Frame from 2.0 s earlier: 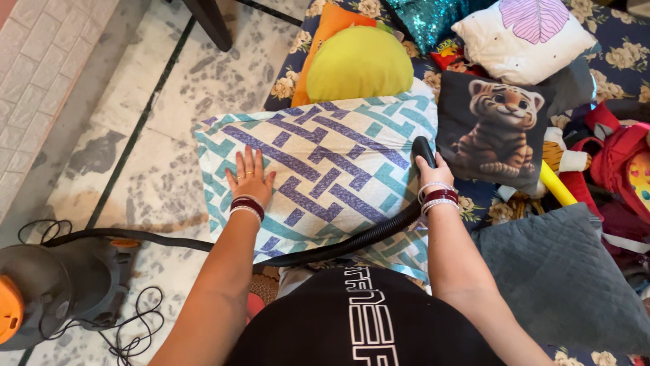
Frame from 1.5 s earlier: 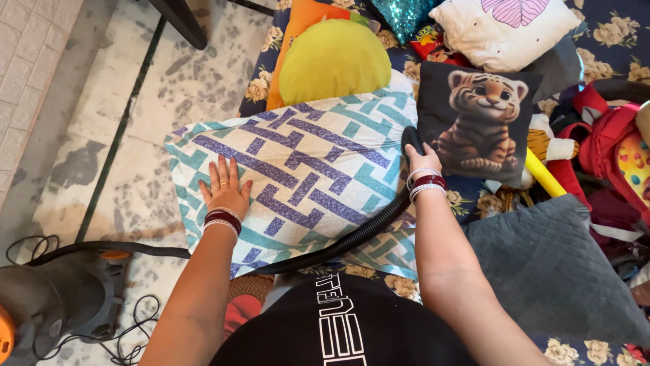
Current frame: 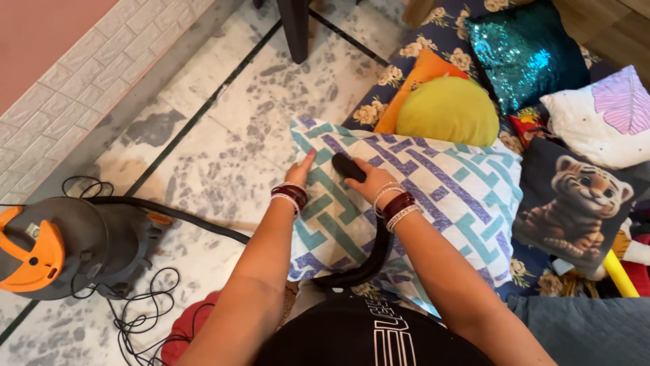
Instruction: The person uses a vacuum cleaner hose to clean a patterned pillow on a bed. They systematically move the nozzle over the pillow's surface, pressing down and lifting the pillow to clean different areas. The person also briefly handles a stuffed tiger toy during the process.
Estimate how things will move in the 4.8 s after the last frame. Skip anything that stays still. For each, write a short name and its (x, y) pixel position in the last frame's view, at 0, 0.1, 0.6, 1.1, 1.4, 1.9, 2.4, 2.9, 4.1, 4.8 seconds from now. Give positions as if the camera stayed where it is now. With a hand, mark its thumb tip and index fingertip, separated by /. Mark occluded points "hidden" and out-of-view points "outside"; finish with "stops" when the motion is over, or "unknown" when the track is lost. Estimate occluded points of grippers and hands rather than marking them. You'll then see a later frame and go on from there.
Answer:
white pillow with teal and purple pattern: (404, 201) (405, 200) (404, 198) (433, 170) (474, 164) (464, 178) (440, 185) (430, 182) (425, 187) (432, 185)
black vacuum hose with nozzle: (348, 168) (349, 165) (349, 163) (399, 150) (439, 156) (431, 173) (452, 179) (494, 186) (436, 178) (382, 173)
left hand: (312, 154)/(303, 162) (313, 152)/(307, 161) (330, 149)/(316, 147) (370, 118)/(363, 99) (432, 121)/(414, 86) (415, 122)/(398, 111) (378, 136)/(372, 122) (358, 135)/(354, 124) (348, 134)/(343, 132) (334, 120)/(339, 142)
right hand: (347, 180)/(357, 156) (346, 178)/(357, 154) (345, 179)/(357, 151) (387, 164)/(414, 132) (424, 169)/(459, 136) (421, 187)/(447, 151) (441, 190)/(463, 163) (485, 187)/(504, 175) (425, 193)/(449, 163) (374, 188)/(391, 152)

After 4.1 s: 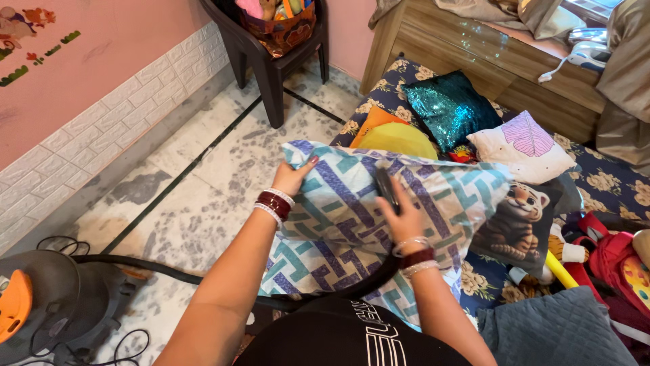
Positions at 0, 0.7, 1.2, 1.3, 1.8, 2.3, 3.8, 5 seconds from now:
black vacuum hose with nozzle: (386, 188) (342, 183) (370, 187) (375, 188) (394, 191) (393, 196) (424, 203) (478, 218)
left hand: (315, 160)/(312, 162) (304, 152)/(310, 173) (285, 156)/(296, 169) (282, 157)/(292, 172) (270, 148)/(266, 157) (371, 208)/(369, 154) (366, 207)/(354, 171) (364, 210)/(353, 171)
right hand: (378, 200)/(395, 177) (336, 195)/(348, 166) (363, 197)/(376, 175) (369, 198)/(382, 177) (386, 201)/(402, 180) (384, 206)/(403, 184) (415, 210)/(434, 194) (469, 221)/(488, 214)

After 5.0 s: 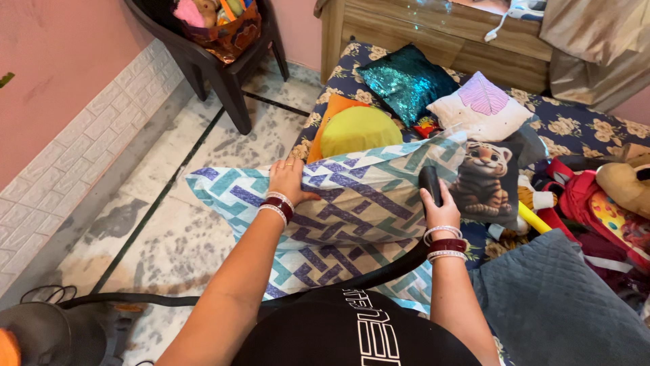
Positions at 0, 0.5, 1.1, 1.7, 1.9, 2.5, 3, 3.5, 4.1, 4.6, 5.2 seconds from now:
black vacuum hose with nozzle: (431, 185) (434, 192) (436, 198) (440, 197) (446, 199) (448, 201) (495, 219) (431, 191) (440, 189) (456, 187) (463, 187)
left hand: (319, 200)/(301, 164) (339, 193)/(318, 148) (413, 195)/(395, 158) (406, 192)/(390, 164) (406, 192)/(390, 165) (405, 192)/(389, 165) (400, 191)/(385, 165) (398, 195)/(387, 168) (403, 198)/(391, 171) stops
right hand: (422, 190)/(440, 179) (425, 199)/(443, 185) (427, 207)/(444, 185) (433, 205)/(448, 188) (438, 206)/(453, 189) (442, 208)/(456, 191) (487, 216)/(492, 213) (424, 203)/(441, 176) (432, 199)/(448, 174) (448, 194)/(466, 175) (456, 195)/(475, 178)

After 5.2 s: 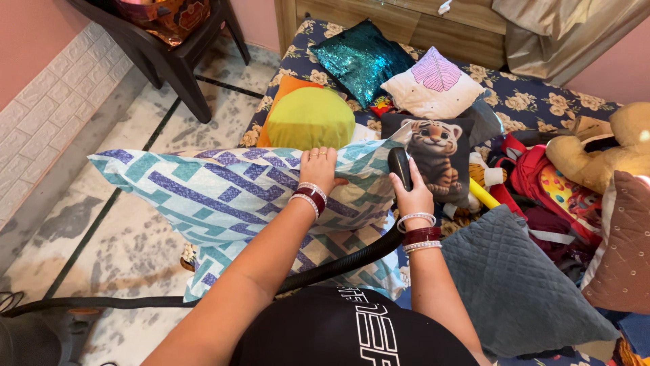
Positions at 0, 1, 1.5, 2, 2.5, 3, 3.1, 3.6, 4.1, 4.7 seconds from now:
white pillow with teal and purple pattern: (266, 191) (278, 179) (285, 176) (312, 154) (317, 187) (311, 187) (306, 185) (292, 173) stops
black vacuum hose with nozzle: (400, 168) (472, 194) (411, 182) (390, 168) (273, 210) (228, 240) (227, 234) (205, 178) (203, 197) (202, 198)
left hand: (346, 183)/(332, 154) (300, 185)/(290, 146) (282, 162)/(286, 150) (321, 176)/(323, 169) (227, 235)/(212, 233) (227, 230)/(239, 237) (219, 223)/(235, 227) (211, 164)/(223, 175) (213, 179)/(210, 197) (206, 183)/(212, 198)
right hand: (392, 176)/(412, 158) (491, 194)/(460, 195) (417, 176)/(407, 170) (395, 167)/(383, 155) (271, 222)/(275, 197) (229, 256)/(232, 224) (225, 249)/(232, 218) (199, 190)/(214, 166) (197, 212)/(211, 185) (200, 212)/(212, 184)

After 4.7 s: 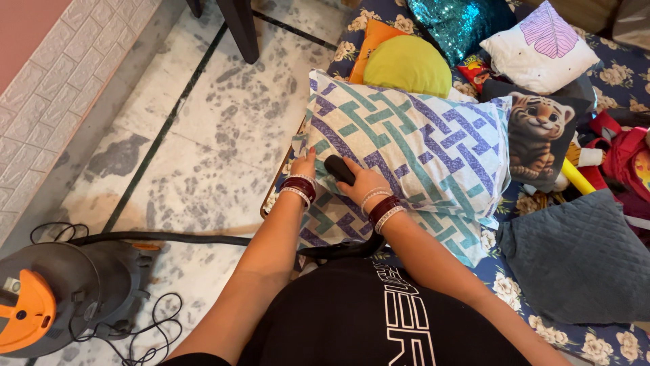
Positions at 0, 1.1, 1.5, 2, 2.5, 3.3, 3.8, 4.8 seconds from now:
white pillow with teal and purple pattern: (406, 148) (409, 155) (427, 159) (416, 139) (407, 136) (406, 135) (406, 135) (406, 140)
black vacuum hose with nozzle: (339, 170) (385, 190) (385, 192) (374, 187) (370, 191) (395, 191) (422, 191) (479, 198)
left hand: (313, 147)/(312, 163) (316, 158)/(305, 171) (336, 183)/(307, 169) (344, 191)/(347, 162) (339, 194)/(359, 142) (332, 195)/(356, 142) (330, 195)/(354, 142) (326, 199)/(350, 146)
right hand: (339, 186)/(347, 155) (381, 205)/(396, 180) (380, 207)/(395, 181) (367, 200)/(385, 178) (362, 203)/(382, 190) (389, 203)/(407, 190) (414, 199)/(433, 190) (467, 199)/(488, 201)

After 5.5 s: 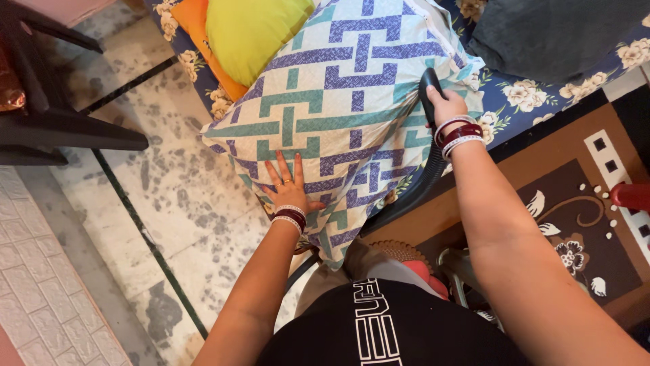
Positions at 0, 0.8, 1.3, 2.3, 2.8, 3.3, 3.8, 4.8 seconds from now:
white pillow with teal and purple pattern: (327, 102) (332, 102) (339, 98) (342, 98) (336, 100) (330, 105) (329, 107) (336, 115)
black vacuum hose with nozzle: (430, 91) (421, 117) (418, 127) (371, 162) (332, 149) (296, 169) (310, 154) (388, 103)
left hand: (326, 209)/(295, 152) (325, 209)/(295, 153) (323, 209)/(295, 152) (321, 211)/(294, 153) (278, 172)/(252, 173) (277, 170)/(270, 183) (266, 174)/(270, 185) (270, 174)/(271, 184)
right hand: (429, 86)/(429, 99) (420, 114)/(417, 122) (417, 125)/(411, 133) (364, 182)/(378, 150) (333, 167)/(333, 130) (306, 183)/(296, 156) (320, 165)/(312, 140) (381, 109)/(398, 93)

